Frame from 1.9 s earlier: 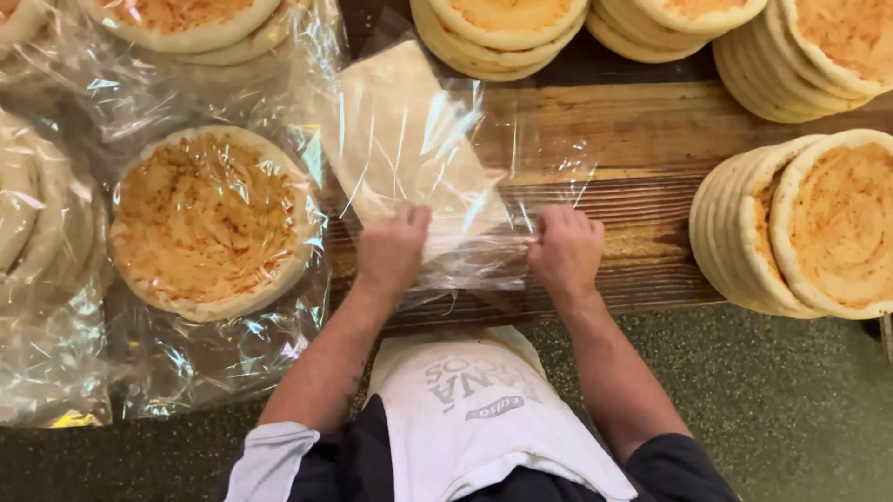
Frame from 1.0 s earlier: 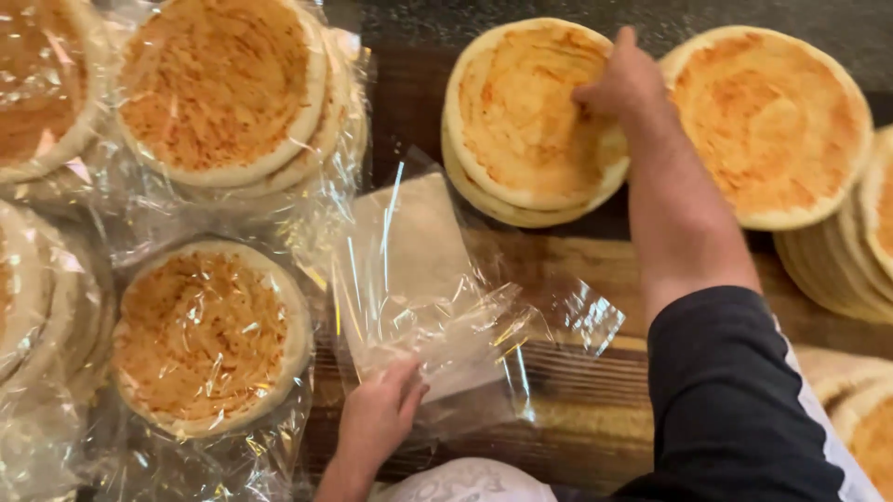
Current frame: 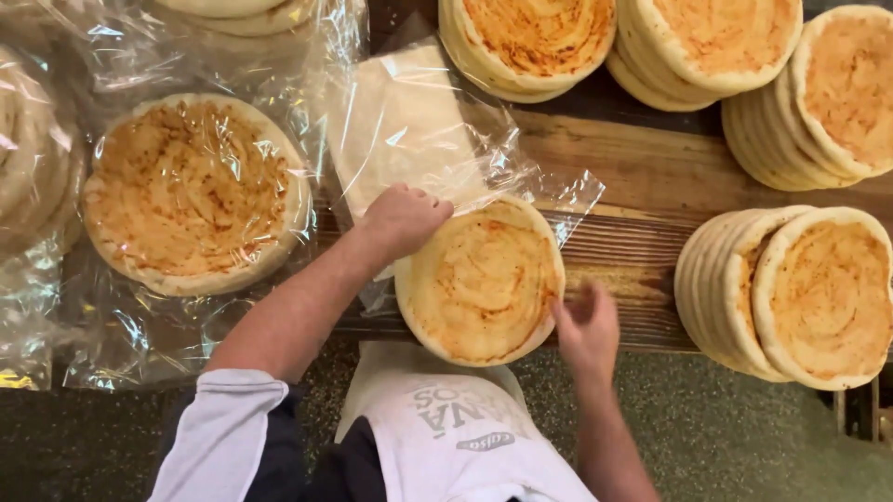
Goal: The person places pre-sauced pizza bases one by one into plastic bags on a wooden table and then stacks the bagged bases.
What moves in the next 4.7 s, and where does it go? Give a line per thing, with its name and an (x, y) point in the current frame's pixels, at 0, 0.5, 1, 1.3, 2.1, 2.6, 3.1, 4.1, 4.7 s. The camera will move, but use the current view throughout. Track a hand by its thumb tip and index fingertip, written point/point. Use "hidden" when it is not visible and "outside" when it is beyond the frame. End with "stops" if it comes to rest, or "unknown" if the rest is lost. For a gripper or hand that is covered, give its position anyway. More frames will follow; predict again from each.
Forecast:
sauced pizza base: (481, 279) (481, 275) (481, 275) (478, 269) (209, 115) (176, 178) stops
clear plastic bag: (440, 153) (439, 160) (440, 169) (464, 219) (235, 92) (188, 234) (190, 227) stops
clear plastic bag: hidden hidden hidden hidden (518, 212) (518, 212) (510, 194) (517, 213) (529, 203)
left hand: (433, 220)/(438, 215) (400, 250)/(390, 242) (393, 264)/(384, 263) (405, 322)/(399, 317) outside (198, 311)/(167, 273) (437, 269)/(429, 240) (534, 259)/(534, 250) (537, 193)/(543, 180)
right hand: (551, 295)/(584, 270) (556, 209)/(564, 207) (552, 220)/(558, 221) (573, 312)/(578, 317) (602, 33)/(619, 70) (335, 332)/(324, 316) (507, 241)/(537, 214) (530, 237)/(532, 251) (533, 264)/(578, 216)

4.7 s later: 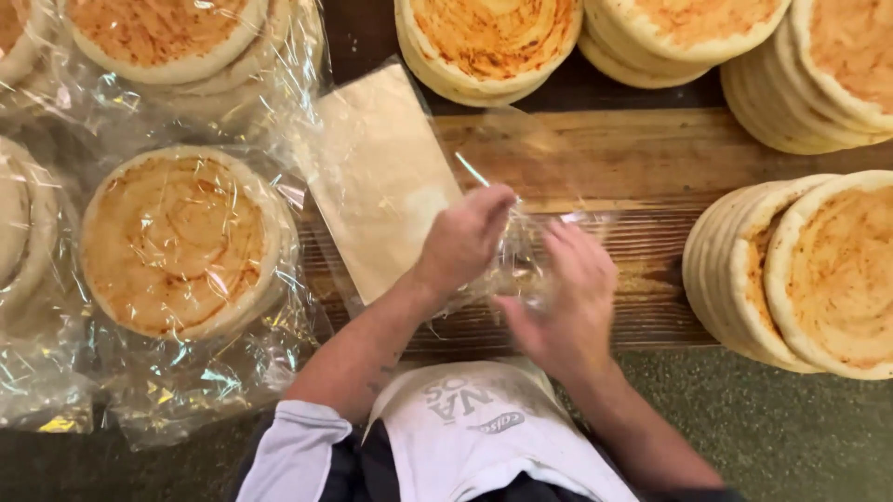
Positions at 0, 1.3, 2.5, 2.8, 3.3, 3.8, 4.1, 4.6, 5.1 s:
pizza base with dark sauce streaks: (493, 22) outside (472, 298) (479, 301) (468, 288) (470, 235) (192, 173) (173, 224) (173, 224)
clear plastic bag: (516, 216) (416, 207) (442, 184) (445, 182) (458, 238) (456, 213) (215, 149) (190, 268) (190, 268)
left hand: (509, 215)/(515, 200) (423, 262)/(421, 242) (441, 212)/(447, 211) (434, 240)/(441, 236) (402, 363)/(396, 367) (85, 310)/(136, 315) outside (167, 367)/(133, 336) (393, 307)/(381, 275)
right hand: (509, 289)/(545, 239) outside (534, 340)/(553, 331) (523, 216)/(530, 209) (575, 332)/(574, 328) (693, 177)/(686, 158) (429, 110)/(456, 118) (381, 280)/(390, 254) (469, 213)/(486, 213)

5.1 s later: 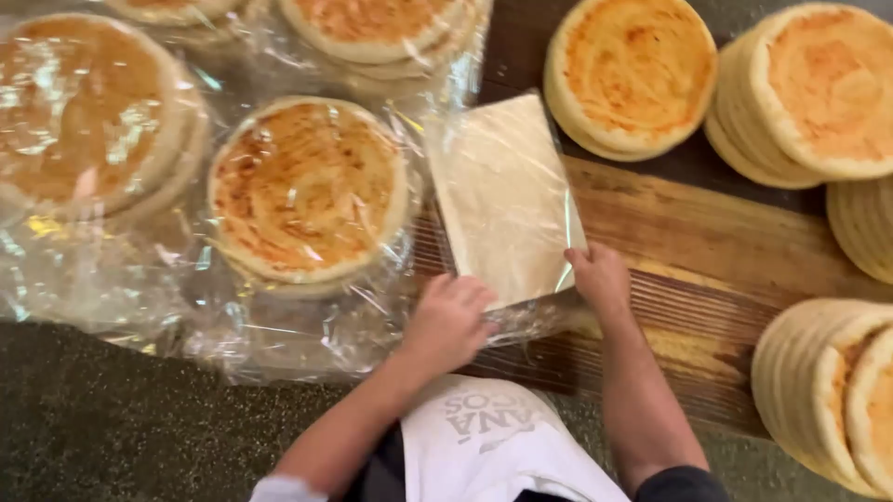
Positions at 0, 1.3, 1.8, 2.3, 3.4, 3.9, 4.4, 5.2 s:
stack of flat plastic bags: (505, 206) (532, 221) (516, 222) stops
clear plastic bag: hidden (545, 231) (554, 270) outside (646, 265) (676, 281) (661, 266) (576, 235)
left hand: (488, 324)/(485, 290) (544, 335)/(529, 285) (538, 309)/(517, 254) (668, 351)/(710, 352) (675, 332)/(657, 315) (678, 347)/(670, 322) (636, 267)/(638, 270) (480, 247)/(484, 235)
right hand: (565, 252)/(576, 256) (568, 292)/(577, 301) (539, 424)/(574, 441) (753, 420)/outside (657, 304)/(658, 319) (692, 330)/(685, 331) (691, 328)/(689, 353) (654, 312)/(674, 321)

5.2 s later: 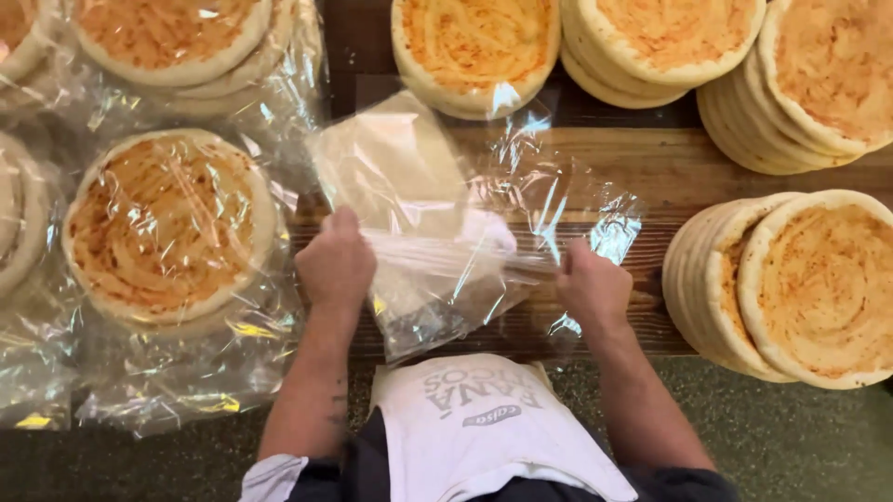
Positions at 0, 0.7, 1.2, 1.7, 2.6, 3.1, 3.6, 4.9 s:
sauced pizza base: (476, 31) (476, 31) (484, 10) (618, 222) (471, 286) (476, 215) (33, 208) (170, 220)
clear plastic bag: (453, 209) (442, 222) (447, 200) (432, 227) (459, 177) (469, 233) (63, 286) (185, 264)
clear plastic bag: (572, 237) (572, 237) (572, 237) (572, 237) (572, 237) (572, 237) (572, 237) (513, 224)
left hand: (363, 244)/(362, 232) (440, 257)/(430, 237) (460, 247)/(455, 244) (455, 225)/(454, 233) (382, 283)/(373, 273) (310, 200)/(305, 207) outside (534, 267)/(530, 260)
right hand: (550, 265)/(569, 269) (525, 137)/(533, 116) outside (689, 268)/(700, 221) (547, 263)/(554, 262) (632, 206)/(613, 216) (349, 323)/(343, 300) (598, 281)/(595, 278)

